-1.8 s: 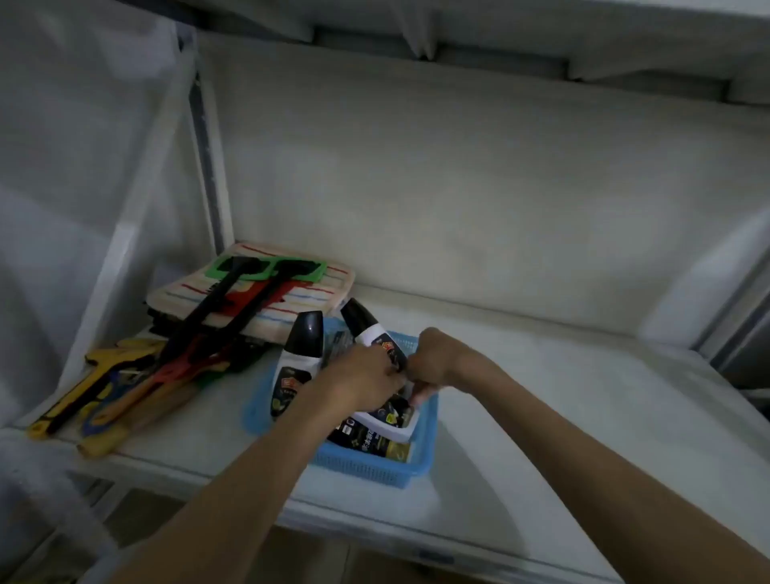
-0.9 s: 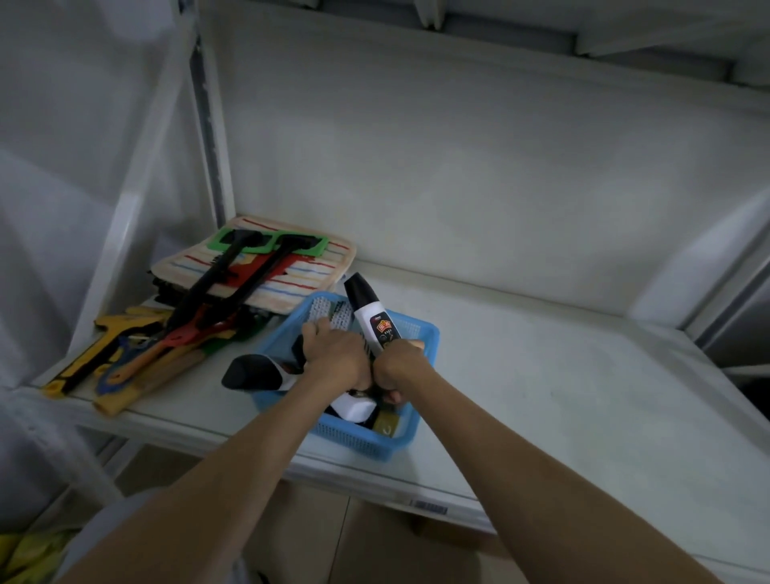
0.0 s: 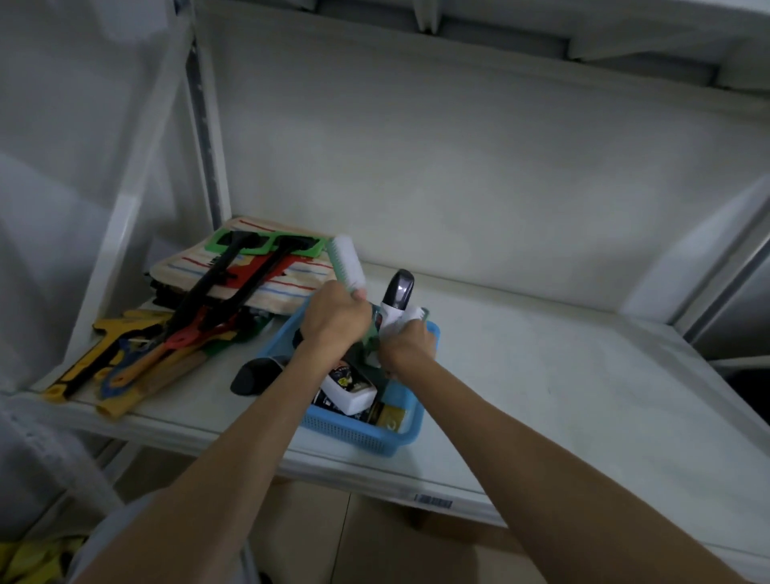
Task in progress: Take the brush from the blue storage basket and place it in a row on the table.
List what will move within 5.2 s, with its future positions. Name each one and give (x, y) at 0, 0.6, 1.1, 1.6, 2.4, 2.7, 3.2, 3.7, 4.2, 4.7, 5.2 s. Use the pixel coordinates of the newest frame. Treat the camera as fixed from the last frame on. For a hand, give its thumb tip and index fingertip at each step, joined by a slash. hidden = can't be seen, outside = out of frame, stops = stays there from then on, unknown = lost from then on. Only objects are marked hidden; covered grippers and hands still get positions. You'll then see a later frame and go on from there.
green brush with white bristles: (403, 331) (602, 358) (721, 460) (711, 457) stops
green brush with white bristles: (355, 295) (538, 355) (646, 443) stops
gray-blue brush: hidden (363, 330) (363, 330) (363, 330) (362, 330) (381, 284) (597, 371) (616, 437) (614, 420) stops
dark green brush with heart hole: hidden (328, 321) (328, 321) (328, 321) (337, 311) (324, 249) (558, 356) (582, 424) (581, 412) (580, 400) (580, 400)
green brush with white bristles: hidden hidden hidden hidden hidden (351, 347) (351, 347) (351, 347) (351, 347) (354, 347) (356, 333)
left hand: (357, 285)/(344, 295) (547, 347)/(535, 379) (651, 434)/(621, 433) (552, 319)/(536, 351) (334, 321)/(315, 306) (332, 239)/(315, 247) (565, 339)/(546, 364) (589, 409)/(562, 408) (487, 312)/(470, 330) (367, 343)/(354, 339) (366, 358)/(360, 356)
right hand: (387, 338)/(397, 342) (580, 350)/(588, 373) (700, 462)/(710, 474) (612, 378)/(604, 374) (348, 345)/(357, 353) (375, 285)/(385, 309) (595, 359)/(604, 389) (624, 426)/(632, 424) (547, 379)/(537, 385) (364, 312)/(366, 301) (377, 352)/(383, 353)

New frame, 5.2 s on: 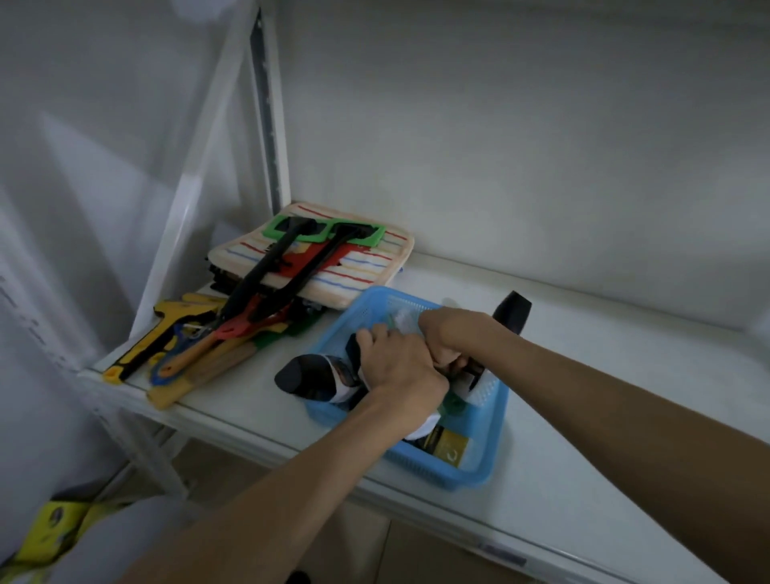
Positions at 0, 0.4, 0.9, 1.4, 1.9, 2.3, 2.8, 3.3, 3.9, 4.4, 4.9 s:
white bottle with black cap: (415, 421) (415, 421) (415, 421) (415, 421) (415, 421) (415, 421) (415, 421) (388, 383) (409, 378) stops
green brush with white bristles: hidden (447, 349) (505, 198) (645, 453) (663, 461) (662, 427) stops
green brush with white bristles: (415, 337) (399, 317) (439, 227) (609, 435) (623, 444) (633, 423) stops
green brush with white bristles: hidden hidden hidden hidden hidden hidden (428, 404) (418, 370) (413, 343) (419, 352) (417, 345)
left hand: (425, 368)/(418, 364) (407, 323)/(396, 335) (441, 232)/(440, 264) (617, 440)/(595, 440) (626, 460)/(610, 451) (504, 320)/(488, 332) (395, 347)/(382, 336) (404, 332)/(390, 322) (396, 425)/(376, 431) (448, 445)/(397, 434) (426, 381)/(426, 371)
right hand: (438, 360)/(444, 363) (426, 347)/(436, 335) (506, 219)/(525, 228) (650, 451)/(668, 472) (660, 462)/(685, 474) (591, 382)/(578, 385) (409, 402)/(408, 364) (422, 369)/(430, 364) (405, 367)/(421, 330) (408, 358)/(423, 338) (418, 347)/(428, 336)

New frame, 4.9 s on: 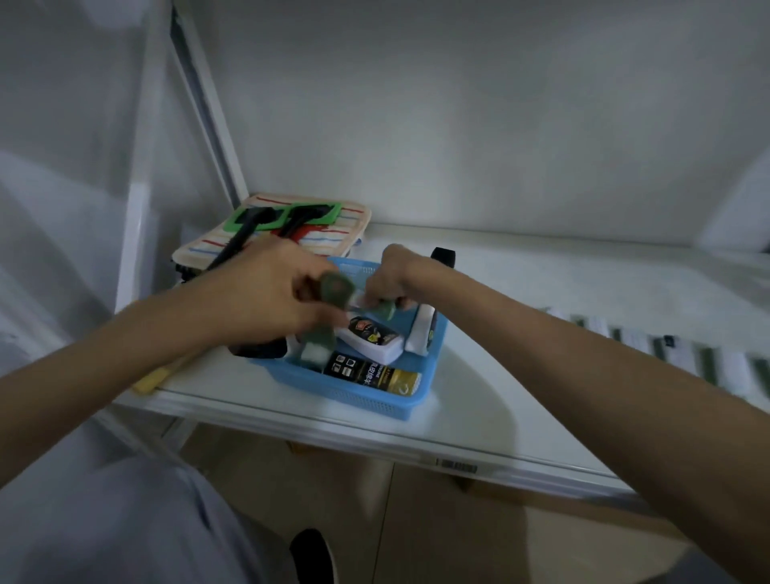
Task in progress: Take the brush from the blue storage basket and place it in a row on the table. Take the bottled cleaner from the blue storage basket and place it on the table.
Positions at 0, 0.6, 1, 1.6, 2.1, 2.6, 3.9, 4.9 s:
white bottle with black cap: (265, 347) (265, 347) (265, 347) (265, 347) (265, 347) (281, 329) (482, 244) (487, 226)
white bottle with black cap: (430, 305) (430, 305) (430, 305) (430, 305) (430, 305) (424, 304) (530, 244) (533, 237)
white bottle with black cap: (365, 334) (365, 334) (365, 334) (365, 334) (365, 334) (365, 334) (365, 334) (365, 306)
black and gold tube: (371, 374) (371, 374) (371, 374) (371, 374) (371, 374) (371, 374) (371, 374) (357, 365)
green brush with white bristles: (371, 303) (579, 331) (514, 350) (521, 350) stops
dark green brush with heart hole: (325, 319) (527, 351) (481, 338) (483, 341) (474, 337) stops
left hand: (351, 321)/(349, 313) (469, 430)/(503, 407) (463, 369)/(468, 338) (482, 392)/(494, 337) (505, 353)/(504, 324) (256, 398)/(301, 329) (510, 219)/(488, 206) (341, 384)/(334, 361)
right hand: (364, 302)/(375, 292) (578, 328)/(591, 350) (524, 346)/(532, 366) (524, 351)/(547, 357) (512, 319)/(523, 335) (419, 278)/(430, 262) (506, 226)/(540, 211) (360, 311)/(376, 304)

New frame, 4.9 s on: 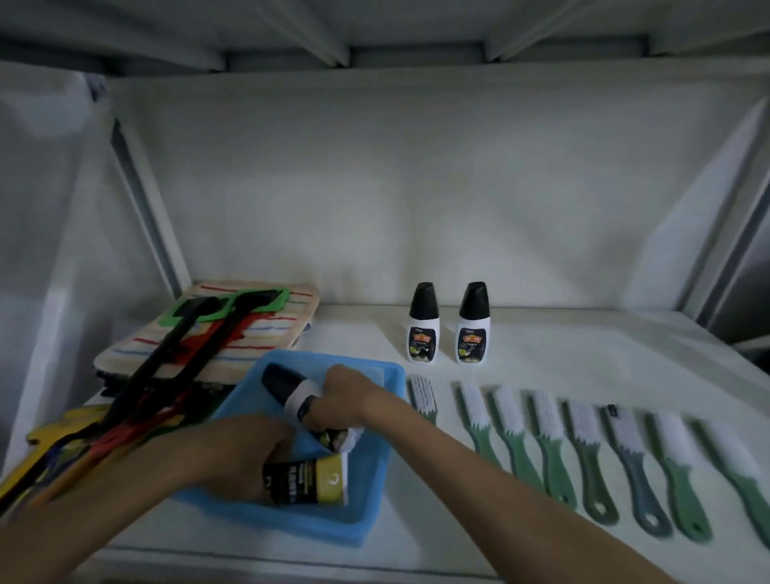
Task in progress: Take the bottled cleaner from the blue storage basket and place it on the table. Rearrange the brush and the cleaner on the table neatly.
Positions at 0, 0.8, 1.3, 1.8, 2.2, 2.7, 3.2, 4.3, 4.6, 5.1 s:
blue plastic basket: (295, 446) (295, 446) (295, 446) (295, 446) (295, 446) (295, 446) (295, 446) (293, 411) (303, 410) (303, 410)
white bottle with black cap: (310, 407) (612, 338) (612, 340) (614, 339) (609, 333) (608, 333) (607, 341) stops
black and gold tube: (301, 482) (567, 358) (569, 340) (560, 335) (508, 318) (515, 318) (475, 367) stops
green brush with white bristles: (740, 476) (740, 476) (740, 476) (740, 476) (740, 476) (740, 476) (740, 476) (752, 489) (751, 486) outside
left hand: (283, 508)/(276, 477) (579, 353)/(573, 331) (605, 335)/(566, 327) (561, 347)/(581, 327) (570, 356)/(571, 347) (567, 368)/(561, 360) (578, 322)/(605, 328) (400, 425)/(388, 395) (611, 492)/(627, 467) (702, 543)/(707, 526)
right hand: (305, 414)/(323, 402) (607, 348)/(616, 348) (604, 362)/(620, 354) (611, 351)/(620, 354) (608, 349)/(614, 346) (605, 351)/(619, 351) (611, 369)/(635, 363) (740, 485)/outside (735, 486)/outside (769, 484)/outside

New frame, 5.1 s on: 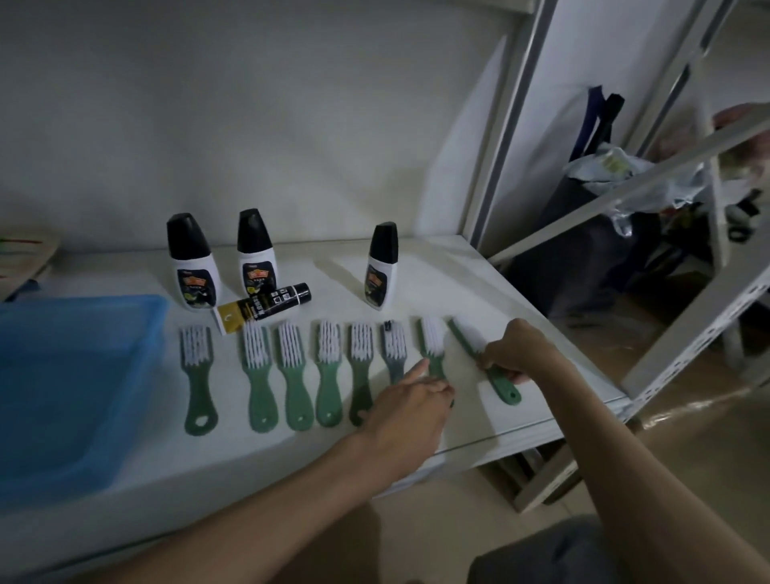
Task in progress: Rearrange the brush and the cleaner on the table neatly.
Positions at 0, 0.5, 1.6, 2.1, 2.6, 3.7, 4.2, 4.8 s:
green brush with white bristles: (484, 360) (508, 350) stops
green brush with white bristles: (434, 359) (463, 349) (477, 352) stops
gray-blue brush: (395, 355) (395, 355) (394, 371) (414, 369) (516, 310) (542, 339) stops
dark green brush with heart hole: (361, 371) (361, 371) (361, 367) (379, 361) (422, 353) (436, 354) (440, 359) (440, 359)
green brush with white bristles: (328, 372) (328, 372) (328, 372) (328, 372) (328, 372) (328, 372) (330, 374) (370, 358)
green brush with white bristles: (294, 374) (294, 374) (294, 374) (294, 374) (294, 374) (294, 374) (294, 377) (324, 369)
left hand: (435, 420)/(442, 405) (483, 391)/(484, 392) (371, 397)/(370, 400) (410, 390)/(400, 386) (453, 377)/(439, 376) (475, 391)/(456, 388) (306, 395)/(288, 375) (350, 402)/(348, 357)
right hand: (483, 362)/(501, 356) (509, 348)/(533, 339) (388, 373)/(408, 366) (402, 372)/(424, 359) (500, 318)/(527, 311) (540, 339)/(561, 334) (331, 364)/(349, 376) (375, 366)/(386, 362)

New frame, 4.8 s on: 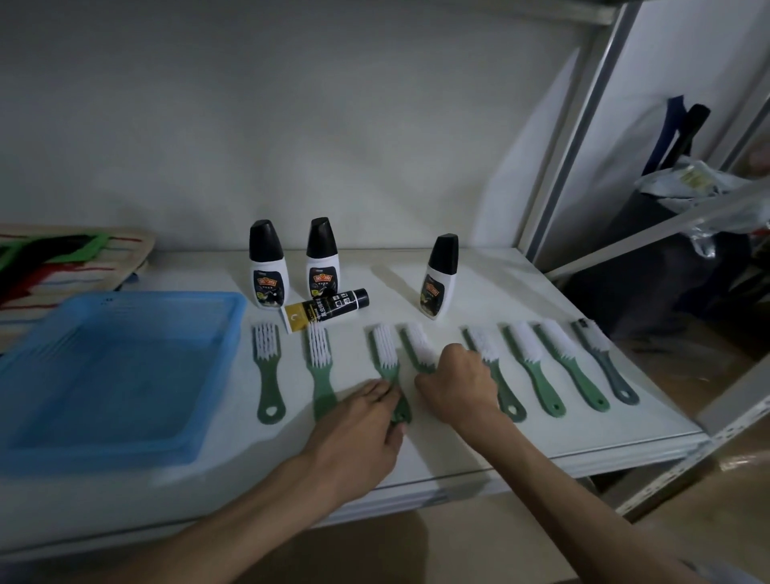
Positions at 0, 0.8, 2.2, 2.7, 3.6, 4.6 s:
black and gold tube: (324, 309) (324, 309) (324, 309) (324, 309) (346, 308) (521, 243)
green brush with white bristles: (427, 365) (456, 369) stops
green brush with white bristles: (390, 372) (416, 368) stops
green brush with white bristles: (321, 371) (321, 371) (377, 373) (379, 375) (381, 390) (381, 390)
dark green brush with heart hole: (268, 372) (267, 361) (319, 390) (335, 394) (334, 406) (334, 406)
left hand: (409, 406)/(407, 363) (308, 385)/(305, 378) (330, 516)/(315, 471) (348, 479)/(335, 484) (284, 266)/(269, 245) (281, 283)/(272, 262)
right hand: (432, 374)/(444, 371) (359, 368)/(368, 360) (378, 385)/(385, 381) (379, 391)/(386, 385) (328, 305)/(349, 307) (531, 234)/(523, 231)

